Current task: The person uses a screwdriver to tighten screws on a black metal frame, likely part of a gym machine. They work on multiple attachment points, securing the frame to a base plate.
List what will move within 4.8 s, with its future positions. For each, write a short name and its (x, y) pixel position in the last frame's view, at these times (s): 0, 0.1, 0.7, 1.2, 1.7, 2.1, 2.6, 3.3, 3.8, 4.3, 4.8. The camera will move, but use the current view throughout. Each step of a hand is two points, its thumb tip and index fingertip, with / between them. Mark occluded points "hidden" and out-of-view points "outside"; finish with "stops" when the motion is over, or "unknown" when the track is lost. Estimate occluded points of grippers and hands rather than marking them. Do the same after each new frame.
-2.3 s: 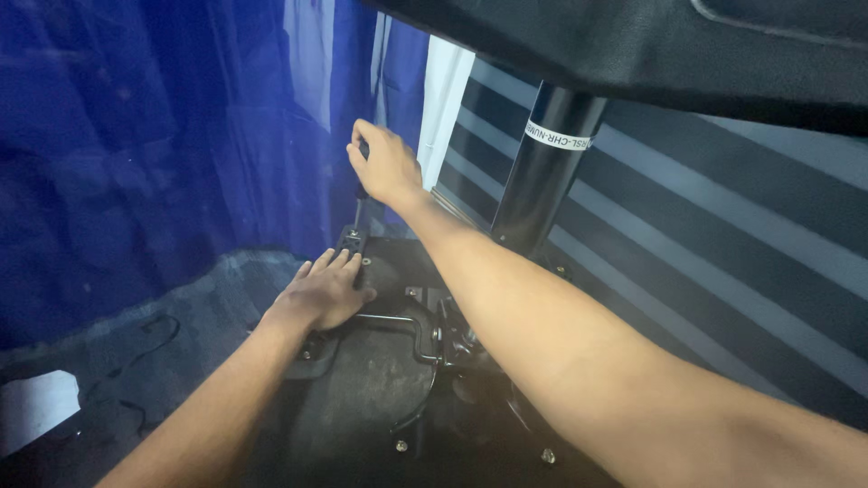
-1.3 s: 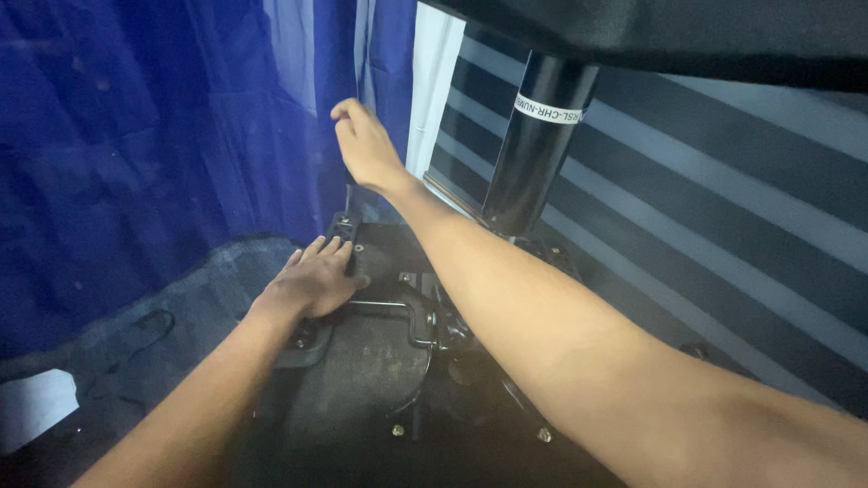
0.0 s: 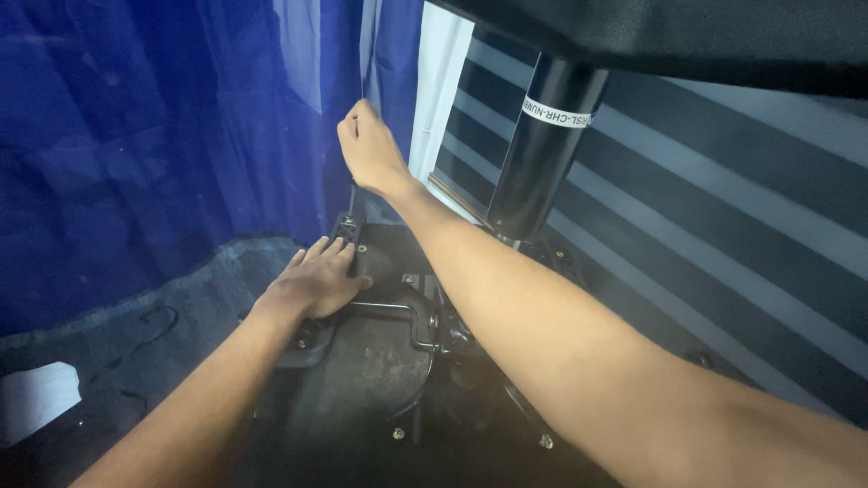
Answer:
right hand: (349, 119)/(354, 124) (348, 113)/(347, 107) (356, 111)/(356, 116) (326, 139)/(347, 131) (334, 117)/(349, 123) (345, 124)/(339, 122) (343, 132)/(347, 125) (341, 125)/(356, 129) (344, 126)/(349, 118) (352, 116)/(354, 119) (344, 122)/(358, 139)

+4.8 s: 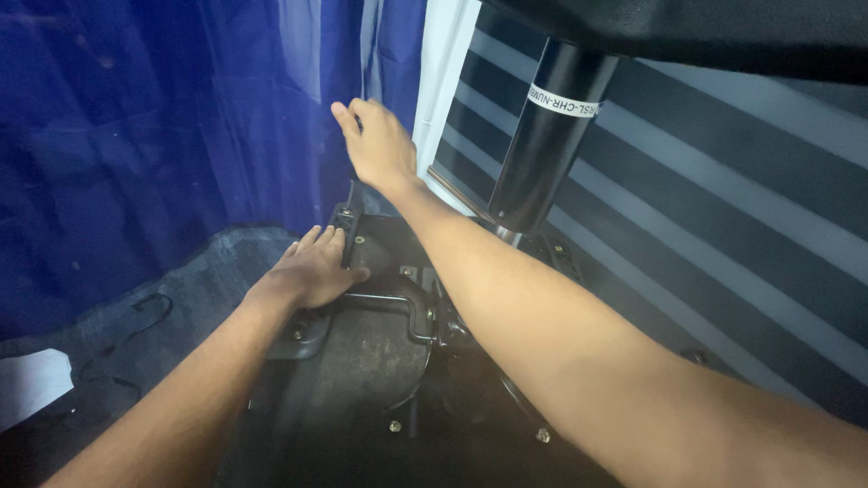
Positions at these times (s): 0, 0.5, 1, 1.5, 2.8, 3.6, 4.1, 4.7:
right hand: (339, 110)/(353, 128) (330, 112)/(340, 115) (336, 106)/(334, 110) (337, 108)/(338, 104) (340, 117)/(346, 116) (334, 109)/(352, 128) (339, 118)/(334, 112) (348, 107)/(340, 116)

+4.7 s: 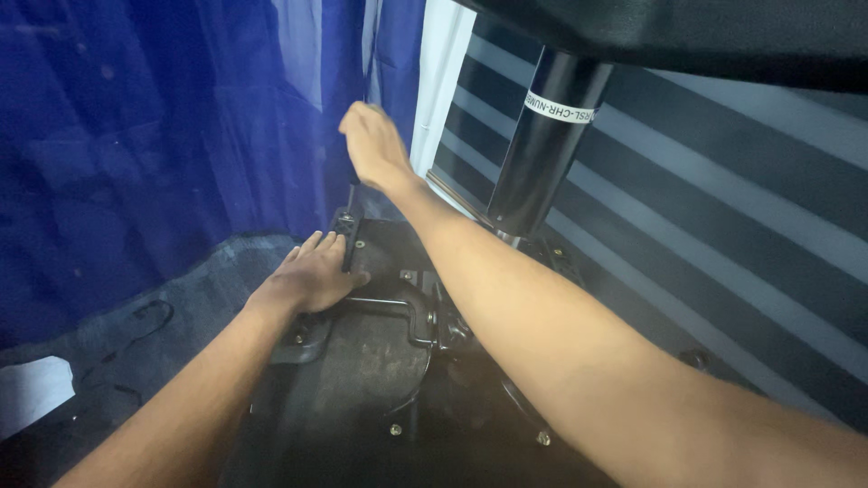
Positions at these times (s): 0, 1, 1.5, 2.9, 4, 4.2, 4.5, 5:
right hand: (350, 112)/(342, 121) (332, 134)/(329, 119) (354, 116)/(371, 113) (346, 113)/(352, 131) (337, 128)/(333, 104) (327, 127)/(341, 121) (340, 113)/(349, 120) (345, 112)/(332, 109)

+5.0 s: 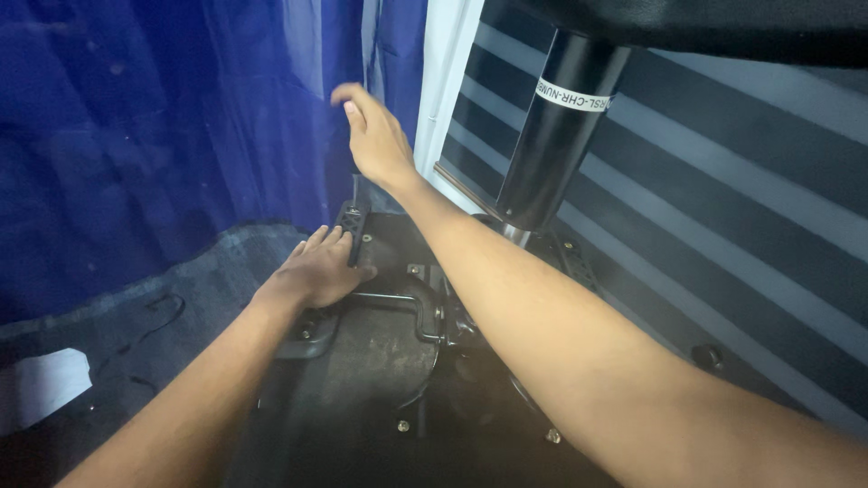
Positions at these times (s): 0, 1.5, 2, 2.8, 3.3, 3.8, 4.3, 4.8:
right hand: (351, 104)/(338, 101) (345, 109)/(348, 106) (347, 115)/(352, 115) (359, 105)/(359, 112) (346, 113)/(356, 114) (342, 114)/(360, 126) (353, 112)/(354, 115) (345, 117)/(362, 108)

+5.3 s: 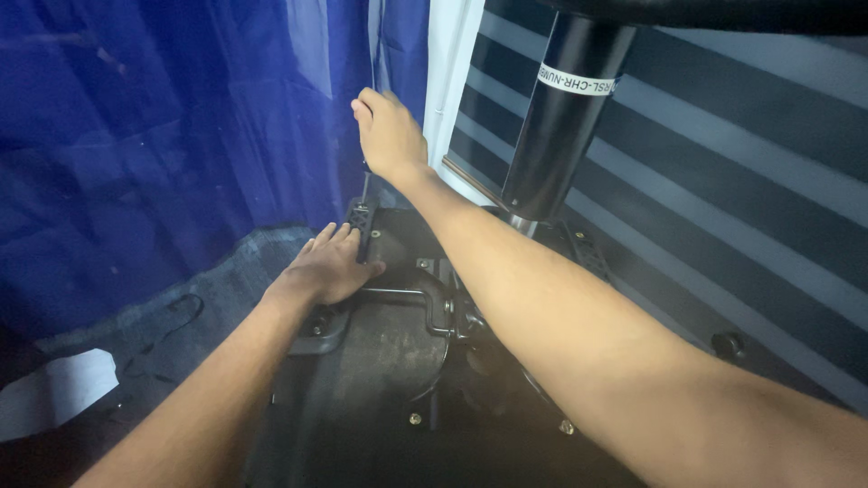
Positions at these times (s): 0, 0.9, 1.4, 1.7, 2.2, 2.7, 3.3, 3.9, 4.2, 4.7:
right hand: (362, 107)/(365, 115) (348, 109)/(352, 108) (351, 105)/(352, 107) (355, 96)/(362, 114) (348, 106)/(355, 110) (350, 111)/(341, 102) (352, 100)/(366, 113) (351, 95)/(343, 96) (344, 109)/(359, 119) (338, 111)/(338, 111)

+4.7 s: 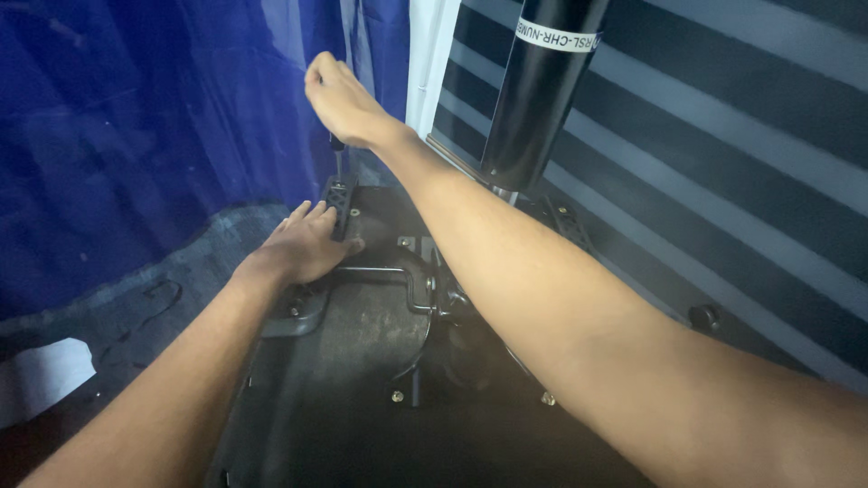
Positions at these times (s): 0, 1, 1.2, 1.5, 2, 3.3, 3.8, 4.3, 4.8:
right hand: (316, 83)/(316, 83) (328, 71)/(317, 67) (330, 81)/(323, 77) (322, 82)/(333, 81) (325, 91)/(322, 79) (322, 81)/(325, 84) (322, 79)/(342, 84) (319, 89)/(315, 85) (331, 79)/(339, 87)

